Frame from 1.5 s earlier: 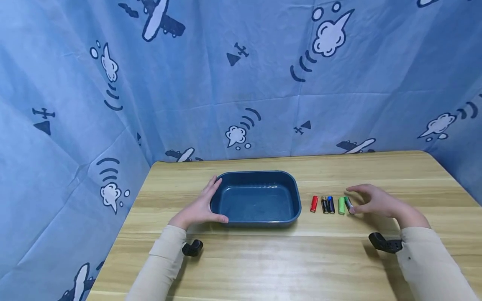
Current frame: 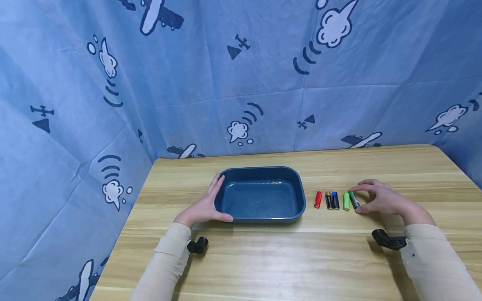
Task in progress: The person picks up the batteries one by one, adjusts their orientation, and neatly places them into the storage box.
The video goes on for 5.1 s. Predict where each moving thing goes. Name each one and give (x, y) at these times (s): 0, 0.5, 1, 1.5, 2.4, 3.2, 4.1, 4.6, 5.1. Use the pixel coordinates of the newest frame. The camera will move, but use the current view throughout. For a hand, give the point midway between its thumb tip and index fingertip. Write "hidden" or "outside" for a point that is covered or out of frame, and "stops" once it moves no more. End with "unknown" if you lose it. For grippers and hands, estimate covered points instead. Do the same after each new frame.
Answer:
green, black and silver battery: (354, 200) (356, 193) (355, 185) (351, 176) (336, 172) (326, 166) (307, 161) (299, 161) (290, 161)
right hand: (360, 201) (361, 194) (360, 185) (356, 177) (342, 172) (333, 166) (314, 160) (306, 161) (297, 162)

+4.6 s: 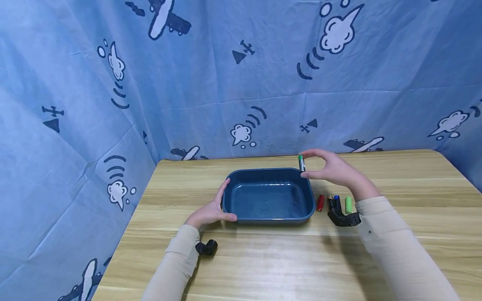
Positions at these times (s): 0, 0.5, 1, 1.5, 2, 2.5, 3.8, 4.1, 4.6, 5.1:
green, black and silver battery: (302, 164) (293, 164) (285, 166) (279, 166) (270, 166) (261, 168) (243, 180) (242, 185) (245, 191) (247, 194)
right hand: (308, 164) (300, 164) (291, 166) (285, 167) (276, 167) (268, 169) (251, 182) (250, 186) (251, 192) (253, 195)

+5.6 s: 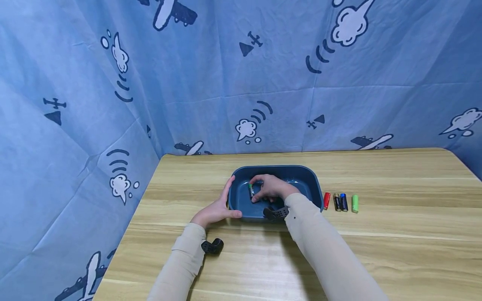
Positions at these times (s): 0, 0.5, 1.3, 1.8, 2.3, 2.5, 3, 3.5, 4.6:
green, black and silver battery: (252, 191) (251, 191) (242, 193) stops

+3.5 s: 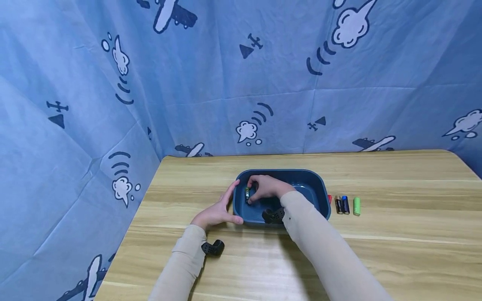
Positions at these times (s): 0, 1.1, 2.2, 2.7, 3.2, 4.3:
right hand: (256, 195) (255, 195) (314, 152) (359, 178) (364, 203) (363, 209)

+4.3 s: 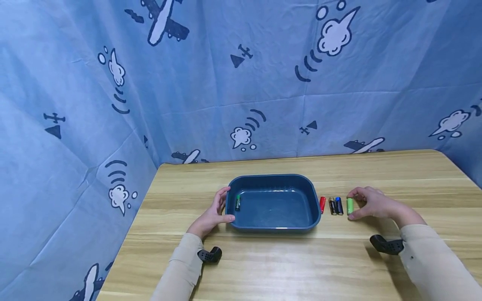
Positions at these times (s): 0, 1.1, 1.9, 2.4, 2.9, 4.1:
light green battery: (350, 206) (351, 198) (342, 182) (326, 173) (311, 170) (287, 171)
right hand: (355, 209) (357, 202) (349, 181) (333, 173) (317, 170) (295, 171)

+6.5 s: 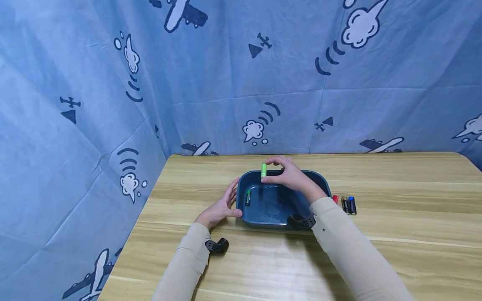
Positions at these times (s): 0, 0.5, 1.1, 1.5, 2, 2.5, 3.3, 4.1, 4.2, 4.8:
light green battery: (264, 171) (261, 176) (260, 179) (259, 185) (257, 192) (260, 195) (254, 196) stops
right hand: (271, 171) (268, 175) (267, 180) (266, 186) (263, 193) (266, 196) stops

